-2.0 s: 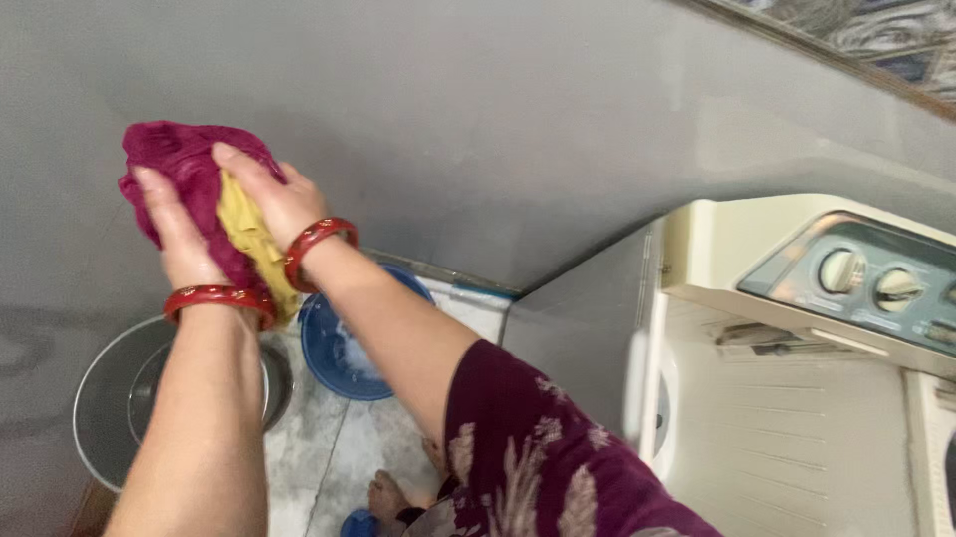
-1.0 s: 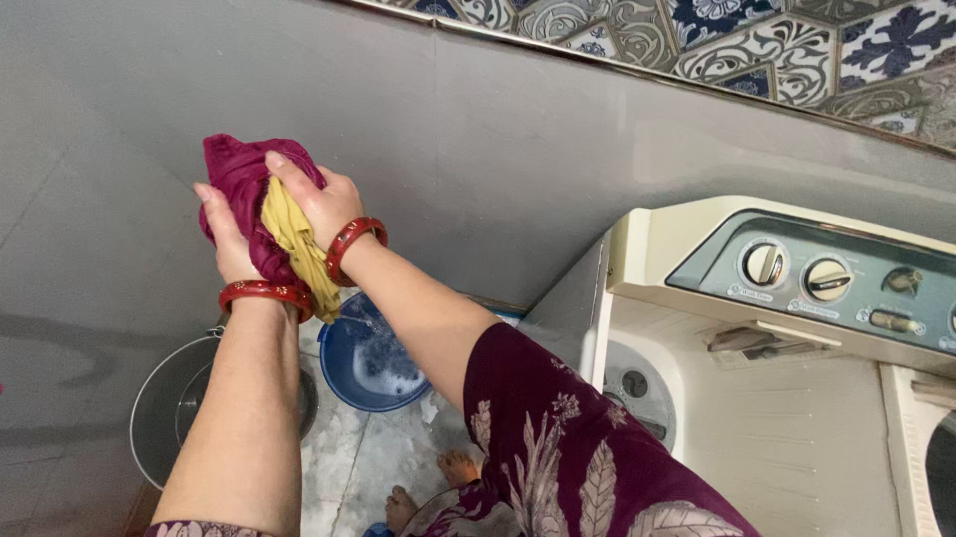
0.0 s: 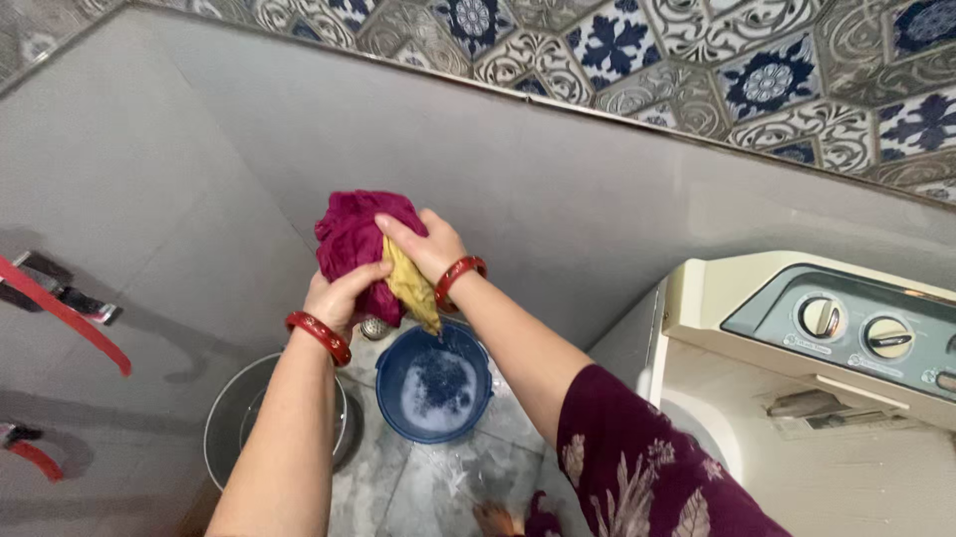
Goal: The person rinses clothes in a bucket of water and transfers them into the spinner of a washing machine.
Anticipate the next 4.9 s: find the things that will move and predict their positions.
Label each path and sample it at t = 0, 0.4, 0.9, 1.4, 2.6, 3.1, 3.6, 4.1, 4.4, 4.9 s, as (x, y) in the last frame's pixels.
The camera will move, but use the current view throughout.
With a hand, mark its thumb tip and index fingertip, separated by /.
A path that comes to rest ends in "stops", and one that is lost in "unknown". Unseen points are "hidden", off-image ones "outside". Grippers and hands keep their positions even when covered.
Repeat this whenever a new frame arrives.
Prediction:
bundle of magenta and yellow wet clothes: (376, 251) (361, 255) (504, 281) outside outside outside outside outside outside outside
left hand: (385, 264)/(375, 244) (367, 267)/(347, 231) (497, 297)/(485, 244) outside outside outside outside outside outside outside
right hand: (382, 219)/(401, 233) (383, 222)/(406, 238) (532, 265)/(542, 243) outside outside outside outside outside outside outside

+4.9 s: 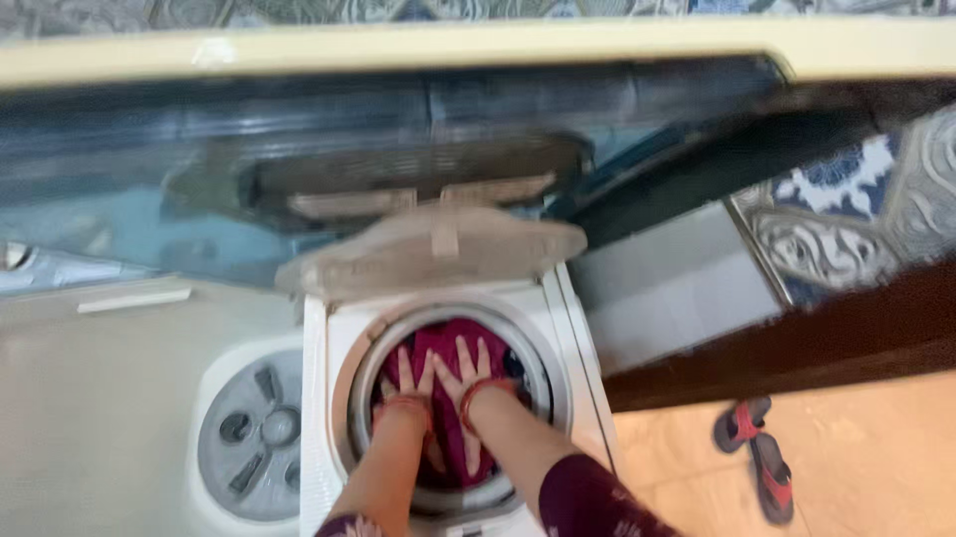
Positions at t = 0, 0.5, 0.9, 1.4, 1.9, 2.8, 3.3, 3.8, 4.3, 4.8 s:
bundle of magenta and yellow wet clothes: (447, 388) (465, 386) (474, 403) (418, 388) (418, 388) (418, 388) (418, 388) (418, 388) hidden hidden
cream perforated spinner cap: hidden hidden hidden hidden (199, 165) outside (8, 463) (377, 417) (445, 389) (444, 378)
left hand: (445, 462)/(430, 351) (457, 441)/(442, 348) (464, 441)/(455, 370) (259, 257)/(258, 242) (222, 186)/(263, 147) outside outside (294, 438)/(255, 349) (405, 453)/(421, 340) (425, 452)/(428, 335)
right hand: (479, 472)/(430, 363) (500, 436)/(457, 343) (514, 423)/(494, 372) (287, 347)/(266, 341) (129, 231)/(159, 228) outside (44, 473)/(85, 379) (339, 440)/(383, 380) (418, 450)/(435, 381) (433, 435)/(440, 355)

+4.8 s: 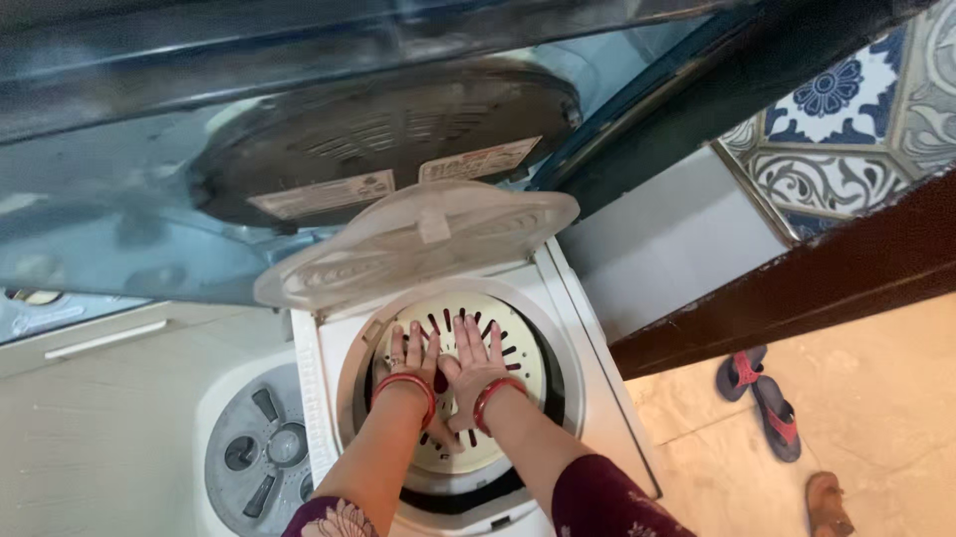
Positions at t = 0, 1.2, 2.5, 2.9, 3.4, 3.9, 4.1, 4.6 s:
cream perforated spinner cap: (459, 373) (442, 376) (461, 394) (461, 394) (461, 394) hidden hidden hidden
translucent inner spinner lid: (418, 246) (418, 246) (453, 242) (427, 269) (457, 352) (441, 361) (442, 352) (444, 379)
left hand: (452, 452)/(434, 332) (467, 420)/(461, 325) (413, 301)/(381, 239) (400, 265)/(392, 233) (457, 390)/(452, 337) (474, 456)/(450, 362) (484, 469)/(449, 375) (468, 459)/(455, 345)
right hand: (457, 433)/(450, 351) (490, 441)/(467, 330) (436, 303)/(423, 267) (447, 274)/(441, 231) (472, 404)/(472, 343) (460, 423)/(464, 354) (462, 439)/(468, 366) (459, 412)/(454, 332)

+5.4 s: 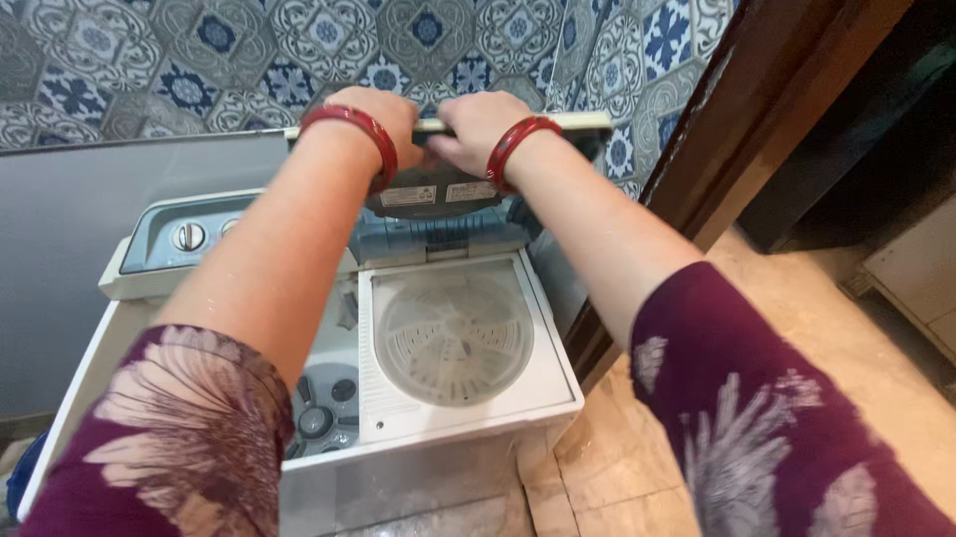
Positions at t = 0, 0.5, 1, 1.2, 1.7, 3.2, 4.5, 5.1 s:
blue and cream outer spinner lid: (445, 176) (450, 286) (466, 308) (472, 305) (462, 328) stops
cream spin timer knob: hidden (397, 220) (397, 220) (397, 220) (397, 220) (409, 236) (415, 229) (404, 225)
left hand: (434, 148)/(403, 117) (441, 372)/(429, 264) (477, 433)/(466, 324) (494, 439)/(476, 328) (448, 317)/(437, 292) (381, 212)/(387, 207) (356, 214)/(370, 206) (365, 220)/(375, 212)
right hand: (432, 137)/(451, 112) (463, 367)/(433, 287) (504, 425)/(472, 345) (510, 422)/(477, 343) (462, 312)/(460, 303) (412, 217)/(404, 204) (402, 201)/(409, 228) (391, 210)/(412, 223)

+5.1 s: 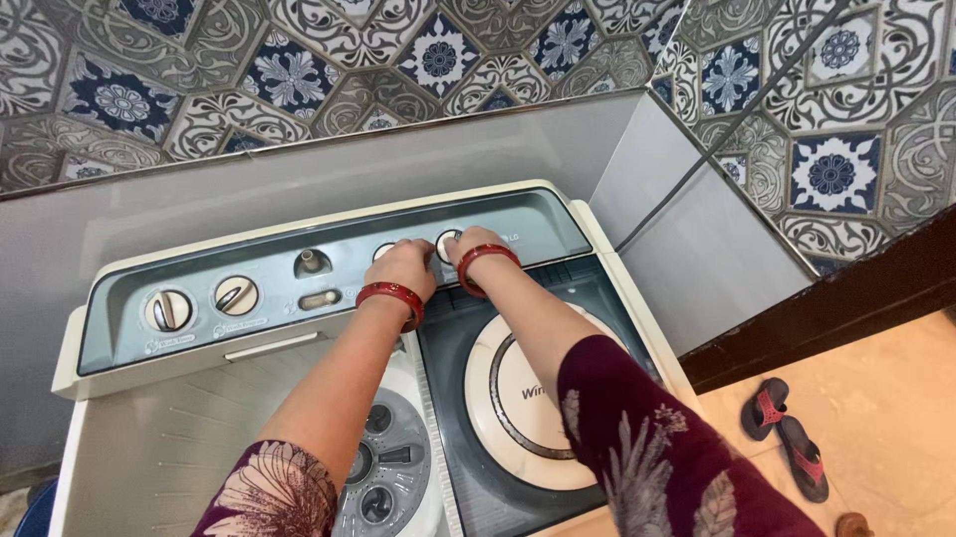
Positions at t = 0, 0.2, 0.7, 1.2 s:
cream spin timer knob: (451, 248) (448, 248) (443, 258) (472, 264)
left hand: (421, 266)/(430, 250) (417, 275)/(426, 257) (415, 294)/(420, 267) (322, 393)/(283, 354)
right hand: (445, 241)/(467, 252) (448, 246)/(450, 264) (429, 260)/(435, 280) (578, 337)/(583, 310)

